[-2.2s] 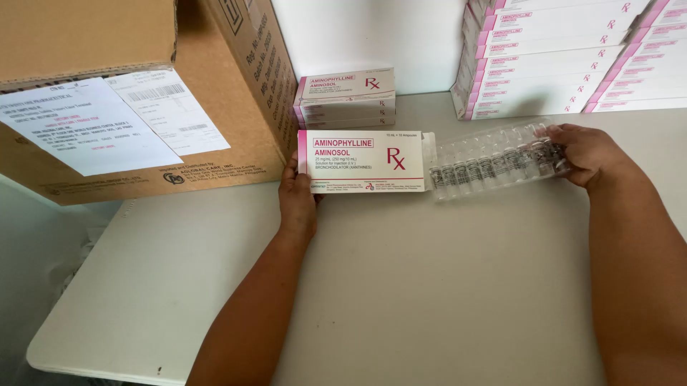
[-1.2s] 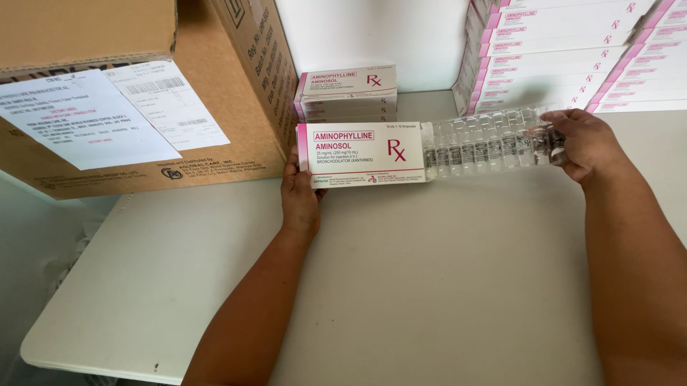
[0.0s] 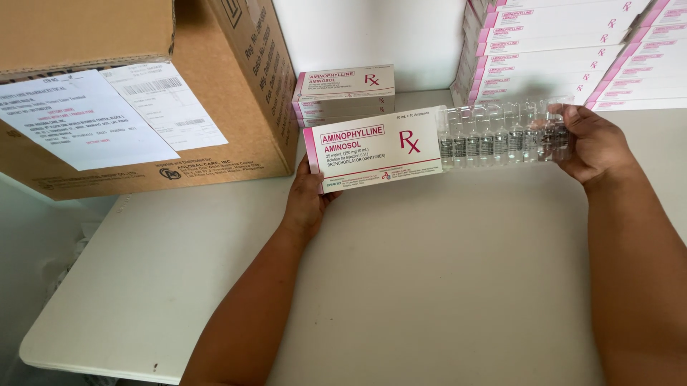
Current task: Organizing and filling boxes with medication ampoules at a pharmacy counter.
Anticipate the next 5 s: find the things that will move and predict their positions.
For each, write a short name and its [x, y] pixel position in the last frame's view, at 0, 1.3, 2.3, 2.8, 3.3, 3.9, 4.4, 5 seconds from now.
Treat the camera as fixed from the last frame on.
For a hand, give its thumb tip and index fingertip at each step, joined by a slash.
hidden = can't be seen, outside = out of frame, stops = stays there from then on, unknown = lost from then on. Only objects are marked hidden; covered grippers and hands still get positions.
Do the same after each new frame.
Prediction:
white and pink Aminophylline box: [375, 150] [394, 145] [450, 152] [437, 166] [426, 168] [424, 168] [423, 176] [424, 176]
clear plastic ampoule tray: [505, 136] [493, 120] [509, 97] hidden hidden hidden hidden hidden
left hand: [319, 175]/[318, 149] [349, 182]/[344, 163] [384, 204]/[378, 183] [396, 215]/[391, 199] [392, 219]/[387, 200] stops
right hand: [572, 104]/[554, 109] [525, 89]/[516, 97] [516, 89]/[518, 83] [456, 137]/[464, 126] [486, 114]/[496, 89] [474, 122]/[483, 126] [472, 134]/[469, 126] [471, 139]/[470, 134]

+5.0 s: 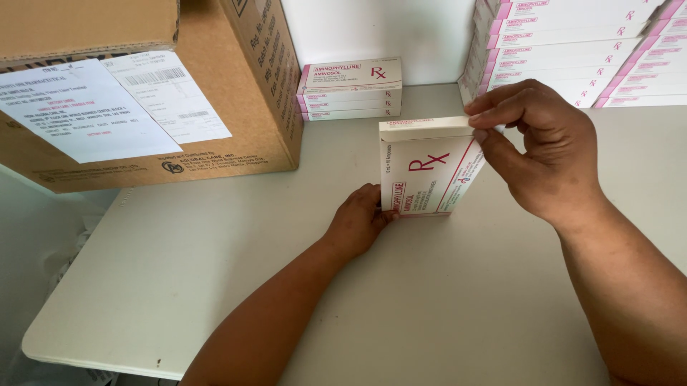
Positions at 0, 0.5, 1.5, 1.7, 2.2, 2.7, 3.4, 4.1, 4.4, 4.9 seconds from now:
white and pink Aminophylline box: [429, 169] [426, 169] [415, 172] [414, 169] [404, 163] [406, 215] [406, 221] [422, 258] [440, 191] [422, 157]
left hand: [395, 214]/[391, 198] [387, 194]/[380, 156] [386, 203]/[366, 148] [384, 197]/[366, 142] [378, 193]/[370, 149] [368, 191]/[356, 154] [368, 191]/[356, 158] [407, 220]/[370, 147] [402, 224]/[391, 181] [347, 169]/[343, 164]
right hand: [481, 132]/[482, 126] [479, 134]/[474, 129] [468, 147]/[460, 140] [467, 143]/[456, 135] [446, 150]/[452, 135] [450, 153]/[451, 139] [450, 154]/[448, 149] [448, 178]/[430, 158] [483, 124]/[474, 119] [497, 113]/[484, 119]

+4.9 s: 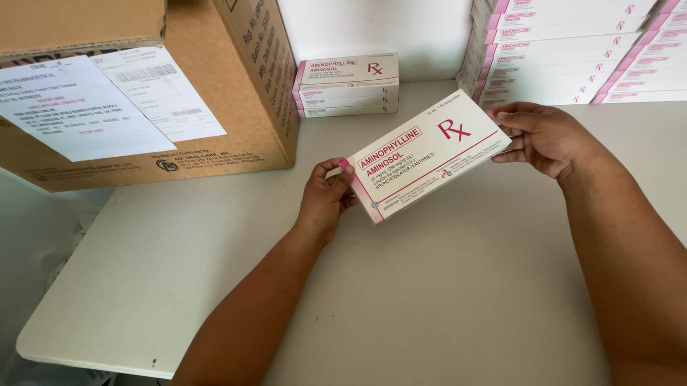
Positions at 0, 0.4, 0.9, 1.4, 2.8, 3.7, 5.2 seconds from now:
white and pink Aminophylline box: [425, 155] [423, 155] [424, 152] [401, 152] [370, 74] [359, 71] [359, 71]
left hand: [350, 167]/[346, 163] [345, 164]/[344, 161] [344, 166]/[349, 163] [328, 158]/[337, 159] [407, 232]/[412, 207] [399, 229]/[405, 206] [395, 235]/[401, 212]
right hand: [501, 112]/[488, 118] [498, 114]/[490, 117] [496, 117]/[490, 114] [467, 140]/[459, 121] [403, 96]/[435, 75] outside outside

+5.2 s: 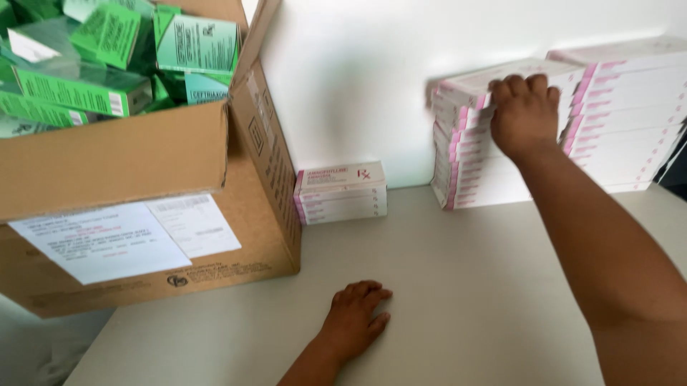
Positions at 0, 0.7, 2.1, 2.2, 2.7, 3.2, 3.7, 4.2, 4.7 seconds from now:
white and pink Aminophylline box: [505, 80] [508, 84] [459, 220] [451, 244] [439, 263] [442, 254] [412, 248] [420, 301] [425, 304]
left hand: [385, 318]/[387, 295] [386, 319]/[388, 298] [389, 313]/[386, 285] [393, 309]/[385, 274] [384, 295]/[387, 284] [379, 289]/[385, 283] [348, 274]/[357, 270] [361, 303]/[359, 313] [360, 309]/[345, 321]
right hand: [504, 107]/[497, 89] [513, 83]/[508, 101] [442, 266]/[439, 248] [430, 288]/[428, 272] [423, 304]/[417, 287] [429, 293]/[421, 283] [485, 236]/[477, 233] [477, 217]/[474, 213] [458, 138]/[450, 147]

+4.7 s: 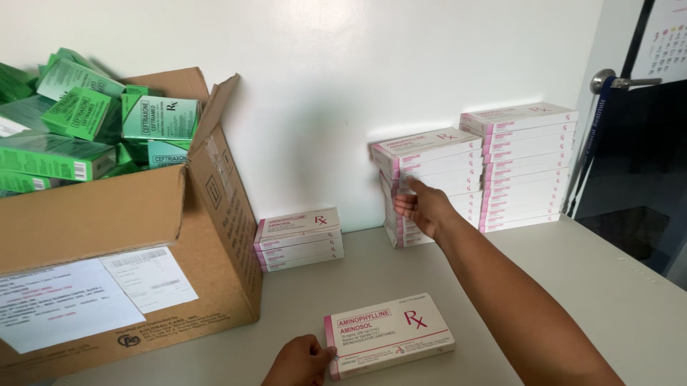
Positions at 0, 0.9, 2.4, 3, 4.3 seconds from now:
left hand: [333, 348]/[319, 363] [337, 349]/[322, 364] [341, 360]/[322, 370] [335, 356]/[321, 364] [402, 191]/[373, 168]
right hand: [410, 179]/[404, 187] [414, 149]/[411, 159] [400, 205]/[401, 161] [452, 203]/[431, 170] [446, 174]/[439, 166]

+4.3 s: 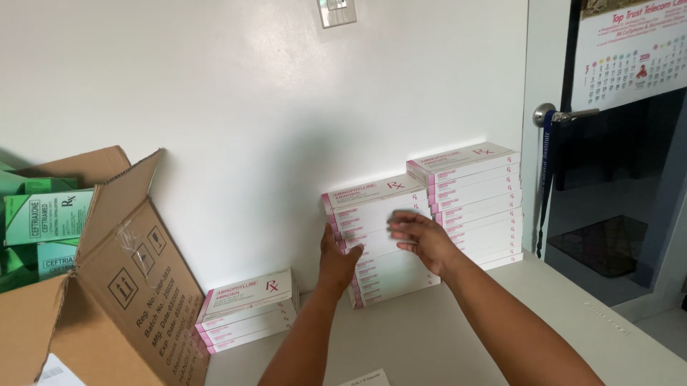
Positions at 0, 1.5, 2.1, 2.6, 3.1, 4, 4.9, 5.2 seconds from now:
white and pink Aminophylline box: [374, 194] [371, 220] [350, 351] outside outside outside outside outside
left hand: [359, 248]/[329, 225] [323, 251]/[326, 231] [307, 374]/[298, 361] outside outside outside outside/[267, 381] outside/[270, 382]
right hand: [403, 225]/[396, 216] [410, 224]/[425, 211] [405, 342]/[407, 349] [418, 376]/[414, 372] [419, 384]/outside [418, 382]/[416, 385] outside outside

